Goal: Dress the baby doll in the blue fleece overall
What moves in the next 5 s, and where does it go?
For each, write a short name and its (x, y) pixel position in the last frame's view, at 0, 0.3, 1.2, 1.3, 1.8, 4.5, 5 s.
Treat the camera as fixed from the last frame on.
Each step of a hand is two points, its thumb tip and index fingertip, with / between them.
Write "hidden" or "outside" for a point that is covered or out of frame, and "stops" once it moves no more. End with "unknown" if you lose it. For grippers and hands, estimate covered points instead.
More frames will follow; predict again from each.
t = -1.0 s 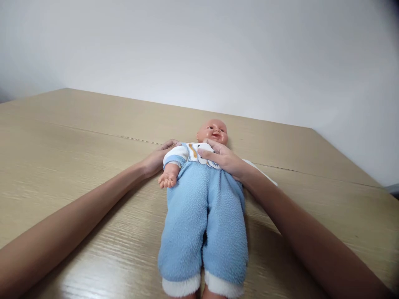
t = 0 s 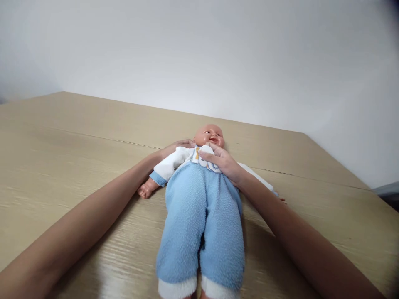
baby doll in blue fleece overall: (205, 188) (203, 189) (204, 192) (205, 191) (204, 191) (199, 196) (199, 195)
right hand: (198, 152)/(203, 155) (199, 152)/(207, 153) (212, 167)/(209, 161) (212, 166)/(209, 161) (249, 188)/(254, 172) unknown

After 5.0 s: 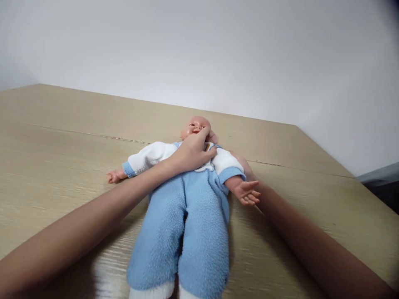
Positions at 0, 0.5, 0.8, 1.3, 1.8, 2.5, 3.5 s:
left hand: (211, 148)/(214, 144) (213, 153)/(215, 149) (215, 155)/(216, 151) (216, 155)/(215, 151) (221, 152)/(219, 148) (229, 172)/(219, 169) (239, 171)/(239, 161)

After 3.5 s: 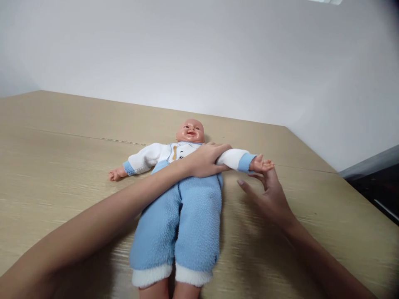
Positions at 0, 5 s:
baby doll in blue fleece overall: (182, 188) (158, 174)
left hand: (229, 168)/(230, 159) (172, 100)/(176, 114)
right hand: (239, 180)/(250, 164) (219, 204)/(226, 207)

